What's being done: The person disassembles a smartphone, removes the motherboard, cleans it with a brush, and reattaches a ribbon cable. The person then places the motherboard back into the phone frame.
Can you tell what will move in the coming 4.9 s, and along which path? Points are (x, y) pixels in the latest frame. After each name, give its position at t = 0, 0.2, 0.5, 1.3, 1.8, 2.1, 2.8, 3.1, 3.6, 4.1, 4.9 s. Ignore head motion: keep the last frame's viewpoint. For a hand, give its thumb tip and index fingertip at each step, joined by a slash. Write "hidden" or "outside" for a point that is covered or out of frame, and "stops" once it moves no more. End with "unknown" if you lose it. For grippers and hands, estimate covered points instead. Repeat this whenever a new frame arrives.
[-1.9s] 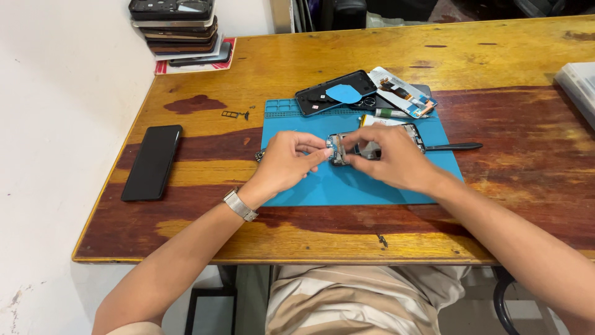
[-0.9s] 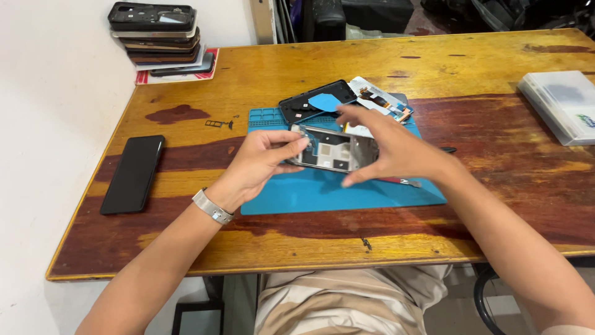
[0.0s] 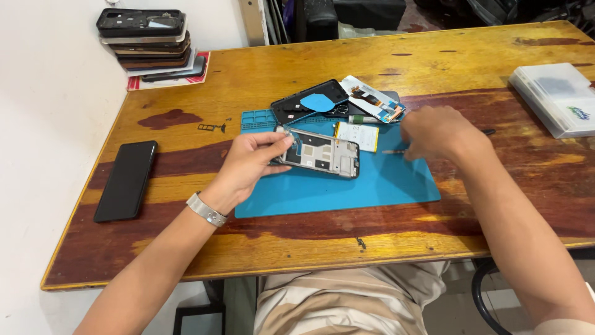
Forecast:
opened smartphone frame: (318, 153) (324, 158) (334, 164) (342, 177) stops
small blue circuit board: (289, 139) (297, 143) (301, 151) (298, 151) (299, 164) (302, 171) (303, 181) stops
red-handled pry tool: (409, 151) (416, 151) (428, 150) stops
black cleaning brush: (485, 132) (451, 138) stops
left hand: (287, 140)/(293, 140) (296, 146)/(302, 147) (298, 152)/(305, 154) (298, 154)/(298, 153) (297, 165)/(296, 159) (296, 172)/(297, 167) (300, 183)/(302, 180) stops
right hand: (412, 160)/(412, 142) (357, 175)/(358, 111) (342, 193)/(331, 146) (335, 200)/(324, 155) (308, 195)/(309, 187) (311, 189)/(311, 187) stops

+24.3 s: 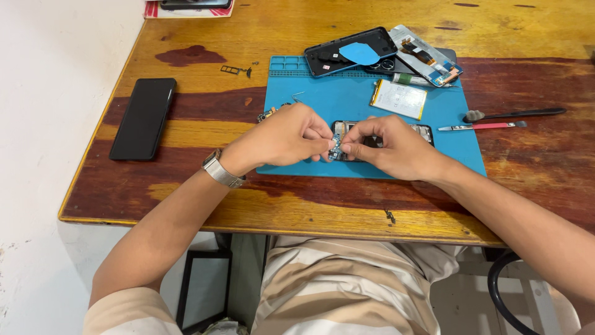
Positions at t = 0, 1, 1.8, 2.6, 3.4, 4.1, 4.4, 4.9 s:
left hand: (332, 147)/(331, 149) (333, 148)/(331, 143) (334, 143)/(332, 142) (336, 143)/(335, 138) (334, 143)/(333, 141) (334, 146)/(332, 142) (335, 147)/(333, 141) (336, 147)/(335, 133)
right hand: (344, 150)/(343, 152) (344, 150)/(343, 153) (346, 145)/(346, 151) (345, 145)/(345, 150) (352, 135)/(348, 137) (349, 145)/(345, 135) (347, 148)/(346, 139) (346, 148)/(346, 140)

